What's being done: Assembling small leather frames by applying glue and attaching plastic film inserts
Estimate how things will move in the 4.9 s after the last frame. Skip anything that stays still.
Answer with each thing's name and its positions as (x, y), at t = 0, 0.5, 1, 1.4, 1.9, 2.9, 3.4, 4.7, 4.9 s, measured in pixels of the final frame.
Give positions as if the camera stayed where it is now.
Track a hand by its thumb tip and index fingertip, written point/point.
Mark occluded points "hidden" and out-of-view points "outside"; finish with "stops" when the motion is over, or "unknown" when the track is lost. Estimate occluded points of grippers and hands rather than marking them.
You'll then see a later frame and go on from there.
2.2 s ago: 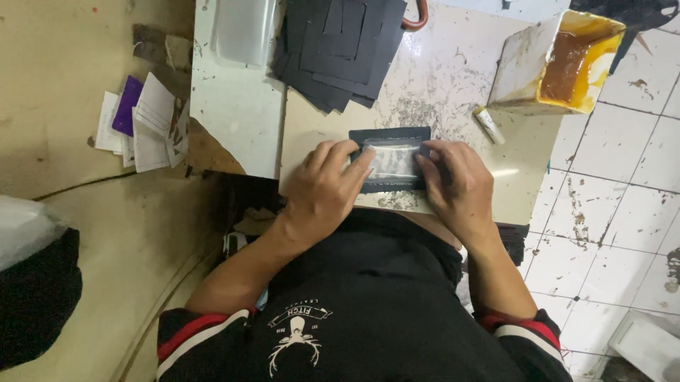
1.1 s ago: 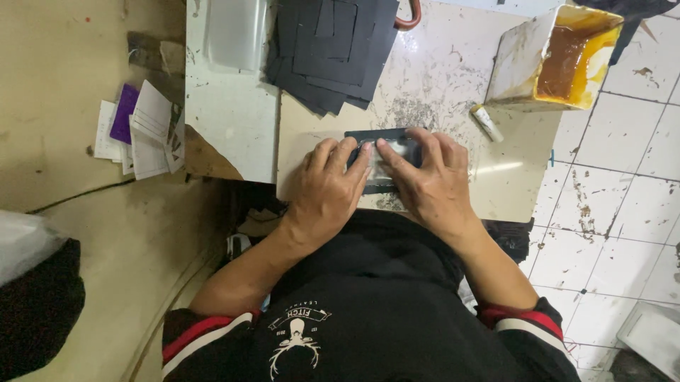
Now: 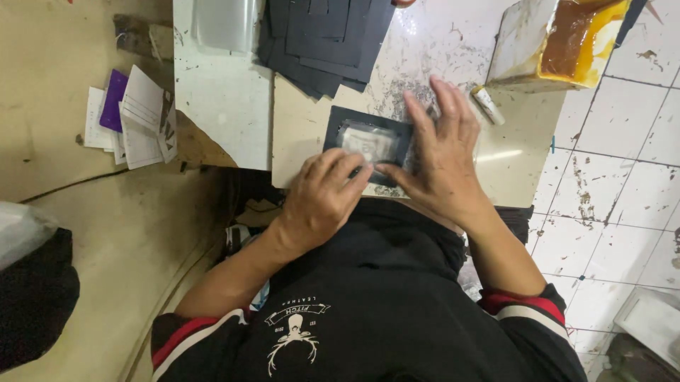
left hand: (364, 181)/(372, 166) (375, 188)/(377, 176) (382, 197)/(382, 175) (378, 198)/(376, 174) (337, 185)/(333, 168) (337, 175)/(332, 166) (352, 150)/(351, 131) (325, 185)/(336, 169) (347, 190)/(354, 175)
right hand: (379, 158)/(404, 90) (385, 172)/(411, 97) (392, 172)/(415, 81) (380, 173)/(406, 89) (376, 171)/(397, 85) (350, 127)/(365, 42) (361, 128)/(390, 58) (354, 172)/(379, 98) (359, 172)/(385, 102)

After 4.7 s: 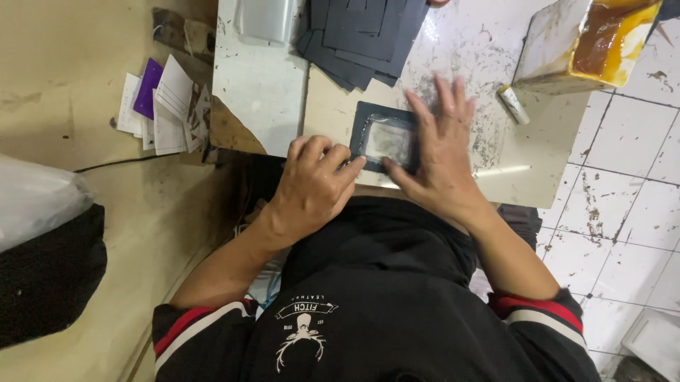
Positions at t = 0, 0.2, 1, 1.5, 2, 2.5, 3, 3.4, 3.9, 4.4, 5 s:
black leather frame with clear film window: (388, 140) (387, 140) (400, 144) (420, 153) (621, 209) (597, 225) (552, 198) (549, 200) hidden hidden hidden
left hand: (351, 173)/(363, 158) (371, 179)/(380, 164) (359, 120)/(355, 94) (387, 135)/(395, 112) (495, 186)/(528, 148) (463, 148)/(472, 118) (473, 153)/(490, 131) (474, 153)/(491, 132) (484, 153)/(499, 135) (497, 169)/(506, 173) (421, 161)/(408, 169)
right hand: (379, 162)/(410, 89) (385, 162)/(416, 92) (390, 128)/(408, 62) (435, 165)/(466, 96) (613, 210)/(620, 190) (609, 229)/(613, 228) (562, 197)/(564, 198) (559, 198)/(560, 199) (485, 220)/(486, 224) (631, 240)/(592, 201) (462, 159)/(456, 168)

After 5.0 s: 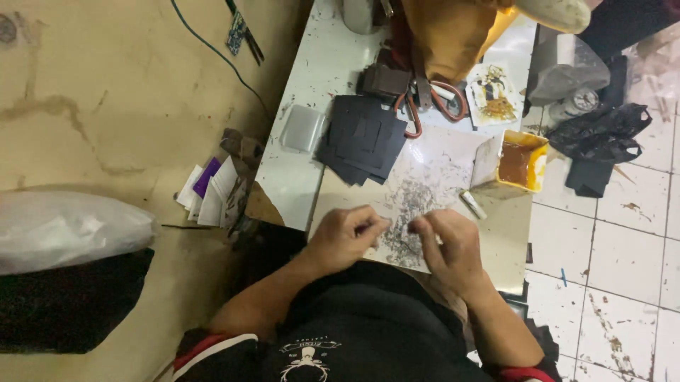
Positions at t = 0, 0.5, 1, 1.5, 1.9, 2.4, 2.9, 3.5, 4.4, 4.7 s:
black leather frame: hidden (364, 131) (361, 134) (409, 214) (404, 207) stops
white glue applicator stick: (473, 205) (473, 205) (469, 203) (534, 189) (525, 151) (508, 155) (524, 156) (575, 174) (404, 180) (403, 185)
left hand: (389, 228)/(381, 234) (363, 167)/(363, 133) (359, 158)/(357, 147) (416, 205)/(416, 196) (403, 182)/(410, 174) (398, 179)/(404, 164) (381, 182)/(382, 168) (383, 183)/(385, 171) (378, 187)/(386, 175) (379, 186)/(385, 176)
right hand: (412, 222)/(412, 232) (438, 217)/(449, 228) (463, 202)/(478, 204) (528, 187)/(543, 178) (527, 149)/(528, 138) (512, 150)/(512, 134) (528, 149)/(526, 136) (573, 168)/(571, 137) (403, 176)/(404, 165) (401, 181)/(402, 167)

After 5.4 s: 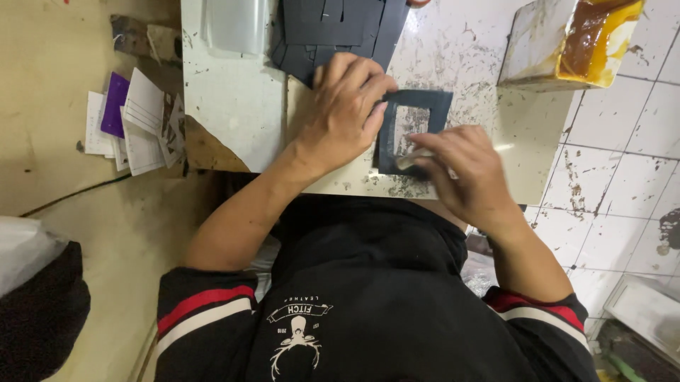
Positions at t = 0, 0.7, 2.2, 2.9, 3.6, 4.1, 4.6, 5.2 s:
black leather frame: (412, 132) (433, 135) hidden (414, 133) (412, 134) (413, 133) (415, 133) (426, 163)
white glue applicator stick: (415, 158) (445, 132) (638, 73) (610, 41) (420, 98) (413, 117) (408, 165) (489, 180)
left hand: (383, 105)/(391, 88) (387, 123)/(390, 105) (444, 186)/(461, 178) (383, 115)/(381, 77) (378, 116)/(390, 87) (381, 117)/(390, 90) (385, 116)/(392, 86) (458, 127)/(475, 124)
right hand: (414, 163)/(412, 141) (440, 131)/(439, 112) (642, 66)/(662, 50) (610, 36)/(610, 12) (418, 93)/(418, 74) (412, 115)/(410, 96) (401, 166)/(399, 146) (498, 170)/(509, 150)

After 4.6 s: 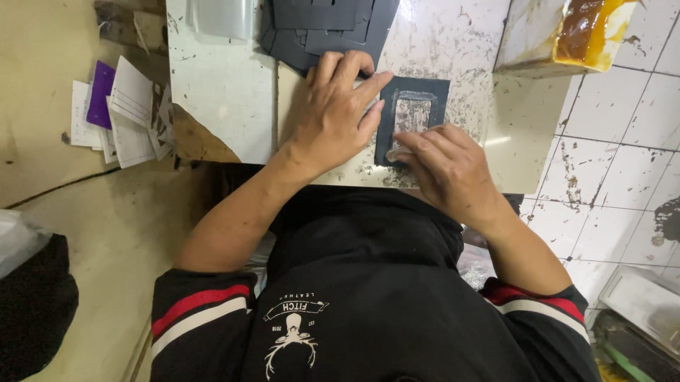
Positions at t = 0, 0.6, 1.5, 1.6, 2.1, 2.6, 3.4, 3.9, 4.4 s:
black leather frame: (412, 121) (423, 150) (408, 122) (409, 121) (410, 123) (403, 142) stops
white glue applicator stick: (405, 153) (486, 151) (393, 108) (393, 117) (410, 150) (495, 79) (477, 74) (473, 73) (469, 73)
clear plastic film insert: hidden hidden hidden hidden hidden hidden outside outside (388, 157)
left hand: (381, 104)/(388, 73) (457, 113)/(474, 110) (369, 112)/(370, 98) (366, 111)/(368, 98) (365, 112)/(368, 100) (364, 124)/(371, 113) (242, 15)/(206, 2) (236, 18)/outside (371, 166)/(376, 143)
right hand: (399, 155)/(396, 134) (498, 156)/(509, 135) (389, 106)/(386, 88) (386, 114)/(384, 101) (418, 155)/(410, 148) (503, 111)/(497, 93) (468, 114)/(477, 94) (470, 116)/(477, 94) (413, 167)/(430, 123)

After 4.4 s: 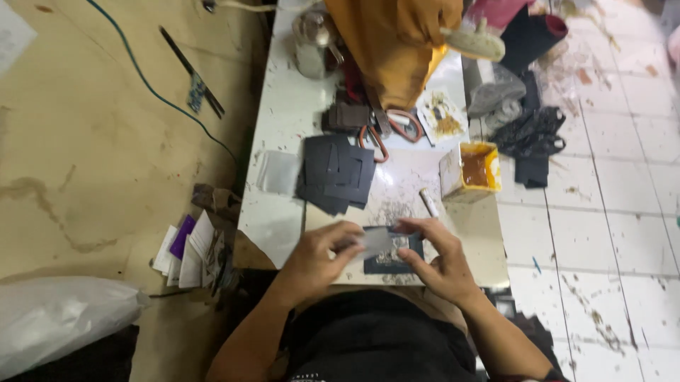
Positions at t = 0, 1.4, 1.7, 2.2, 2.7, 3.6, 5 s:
clear plastic film insert: (375, 243) (391, 248) stops
left hand: (365, 251)/(366, 235) (373, 244)/(366, 254) (374, 244)/(365, 254) (372, 244)/(364, 253) (372, 245)/(363, 254) (368, 248)/(371, 238) (378, 275)/(382, 267)
right hand: (393, 250)/(397, 221) (410, 248)/(417, 257) (409, 246)/(418, 257) (406, 247)/(418, 258) (405, 245)/(416, 257) (377, 237)/(396, 225) (407, 262)/(426, 239)

